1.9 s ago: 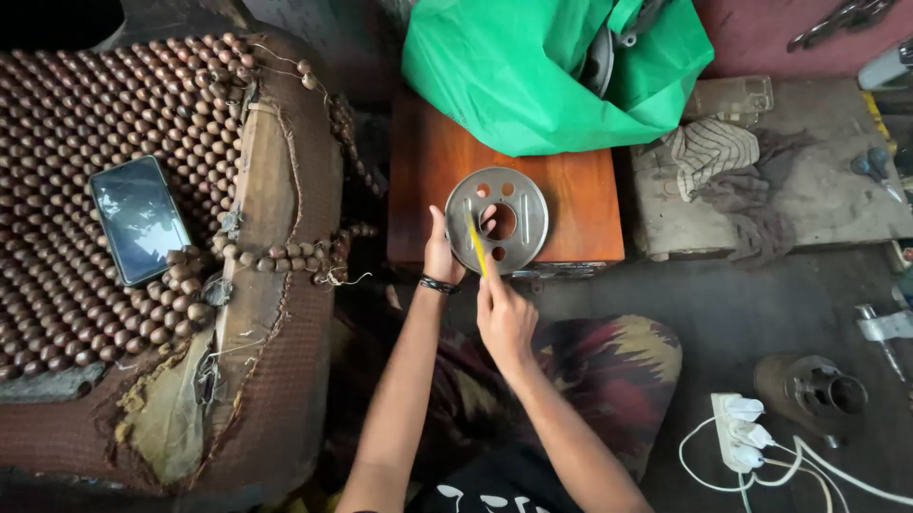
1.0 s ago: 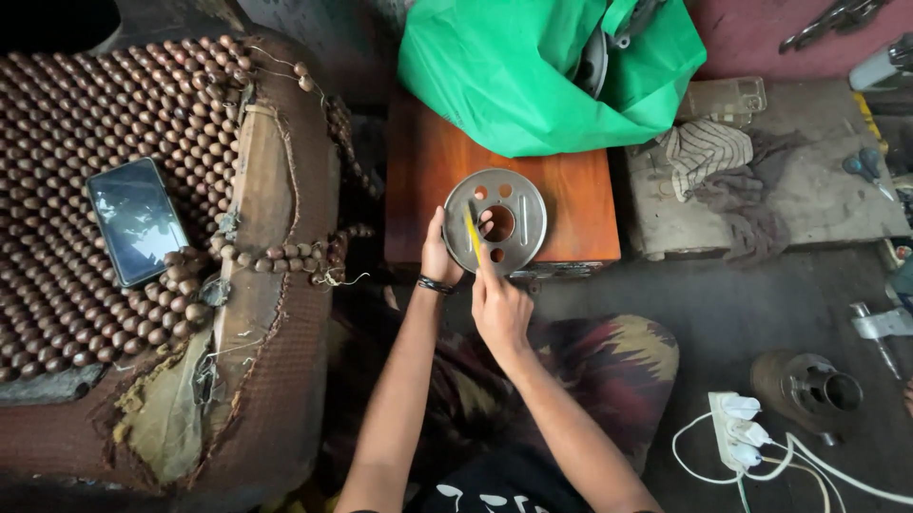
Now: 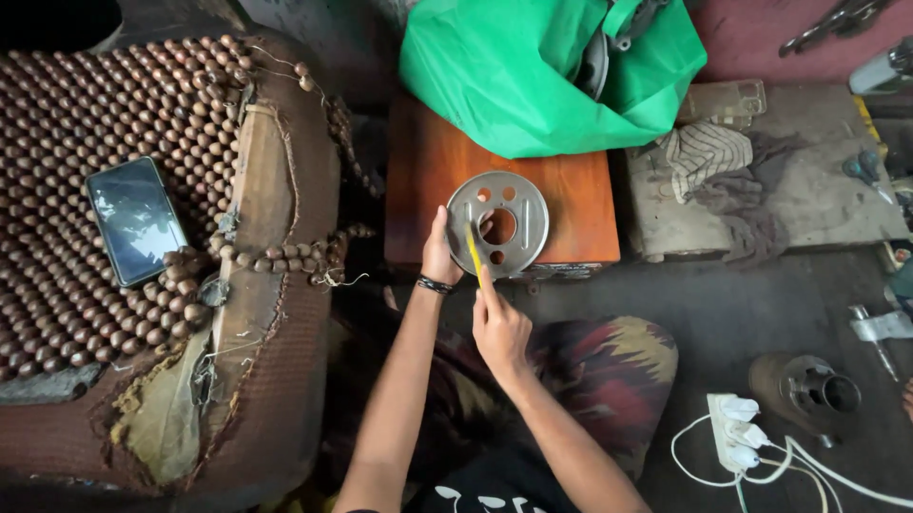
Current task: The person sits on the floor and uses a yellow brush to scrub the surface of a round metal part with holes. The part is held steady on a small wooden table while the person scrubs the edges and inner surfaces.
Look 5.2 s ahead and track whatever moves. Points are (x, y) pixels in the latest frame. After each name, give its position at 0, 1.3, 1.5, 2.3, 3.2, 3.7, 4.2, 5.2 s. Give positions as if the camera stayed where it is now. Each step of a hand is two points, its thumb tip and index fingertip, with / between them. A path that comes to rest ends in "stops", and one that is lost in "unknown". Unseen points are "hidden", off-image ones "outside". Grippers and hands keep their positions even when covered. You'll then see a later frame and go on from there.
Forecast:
yellow brush: (478, 265) (476, 247) (471, 277) (467, 272) (532, 213) (545, 199) (536, 188) (538, 190)
left hand: (445, 198)/(464, 204) (450, 202)/(465, 208) (446, 198)/(467, 204) (423, 193)/(461, 205) (445, 208)/(464, 202) (452, 208)/(471, 208) stops
right hand: (480, 291)/(479, 264) (472, 271)/(477, 246) (468, 302)/(472, 276) (464, 293)/(465, 268) (540, 227)/(533, 209) (556, 203)/(530, 191) (551, 197)/(522, 181) (560, 198)/(531, 179)

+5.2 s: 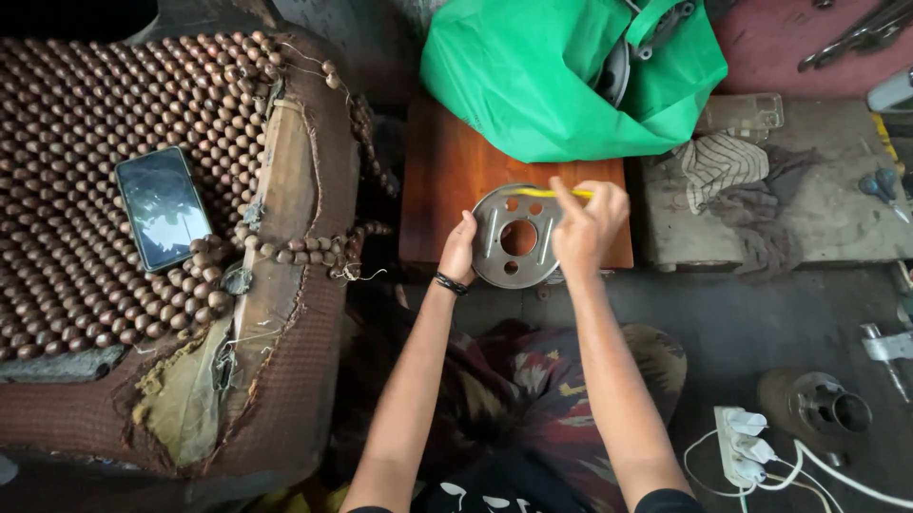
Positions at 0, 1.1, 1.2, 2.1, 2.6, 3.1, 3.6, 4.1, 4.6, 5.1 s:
yellow brush: (553, 194) (558, 267) (565, 265) (556, 282) (558, 286) (527, 305) (540, 302) (544, 298) stops
left hand: (467, 207)/(488, 213) (468, 209)/(479, 201) stops
right hand: (574, 203)/(547, 182) (559, 287)/(563, 260) (566, 287)/(570, 260) (552, 299)/(555, 278) (556, 303)/(557, 282) (534, 324)/(529, 306) (546, 314)/(540, 297) (552, 314)/(544, 299) (559, 311)/(554, 296) (556, 307)/(551, 295)

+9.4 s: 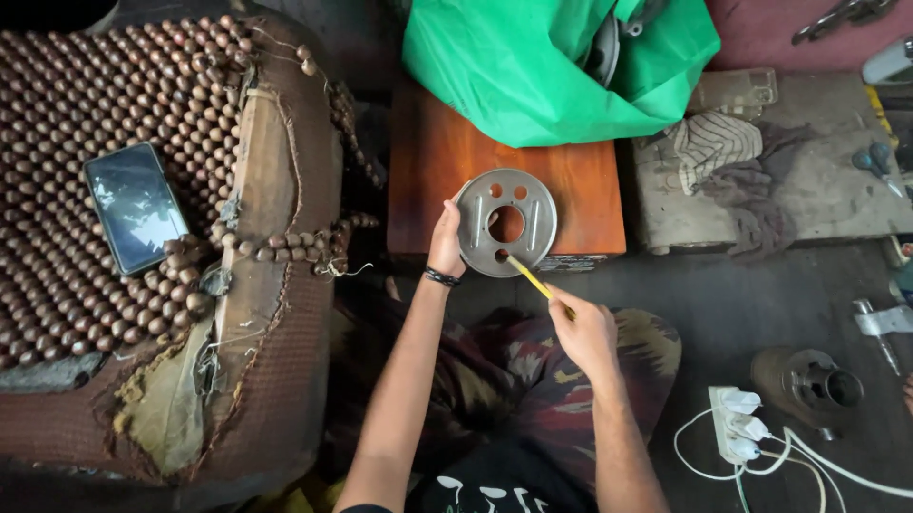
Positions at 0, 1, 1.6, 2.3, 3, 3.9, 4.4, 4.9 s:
yellow brush: (544, 289) (583, 254) (554, 267) (568, 264) (541, 279) (549, 281) (536, 276) (547, 272)
right hand: (554, 304)/(544, 291) (608, 247)/(593, 241) (572, 262)/(566, 261) (588, 257)/(581, 259) (557, 278)/(552, 278) (564, 278)/(557, 284) (551, 273)/(543, 276) (568, 265)/(557, 265)

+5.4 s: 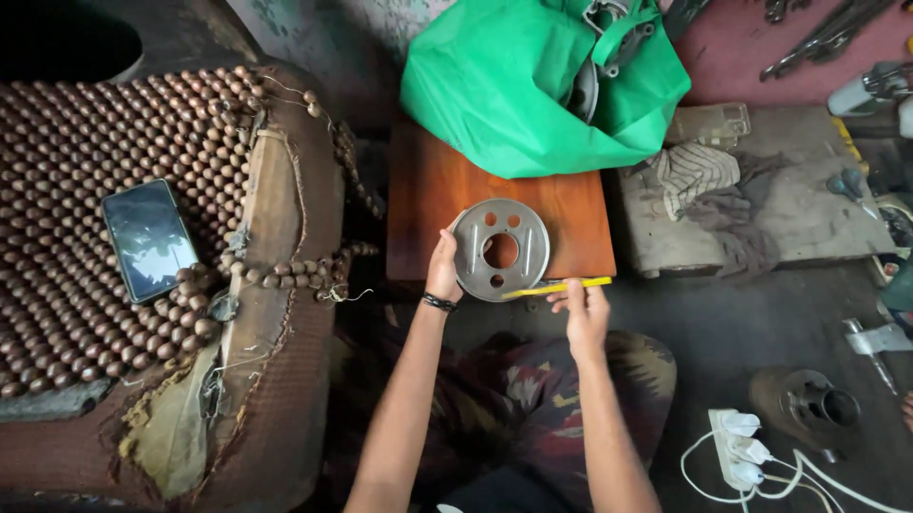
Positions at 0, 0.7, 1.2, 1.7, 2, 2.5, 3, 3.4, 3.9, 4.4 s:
yellow brush: (556, 288) (537, 293) (548, 291) (558, 293) (547, 300) (542, 308) (528, 315) (541, 316) (526, 321) (522, 319)
right hand: (576, 281)/(566, 281) (555, 286)/(548, 290) (568, 283)/(557, 286) (581, 290)/(569, 287) (567, 296)/(558, 294) (558, 303)/(557, 306) (541, 312)/(541, 314) (549, 316)/(551, 316) (532, 326)/(537, 323) (533, 326)/(533, 328)

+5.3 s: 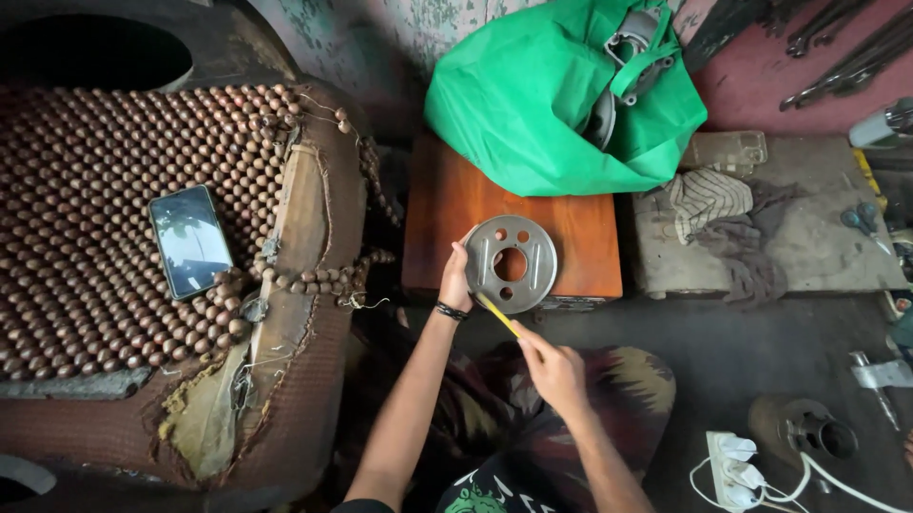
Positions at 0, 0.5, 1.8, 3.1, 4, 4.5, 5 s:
left hand: (455, 237)/(474, 228) (456, 237)/(472, 228) (462, 245)/(482, 234) (455, 240)/(472, 231) (425, 245)/(466, 232) (421, 244)/(468, 231) (461, 240)/(471, 229)

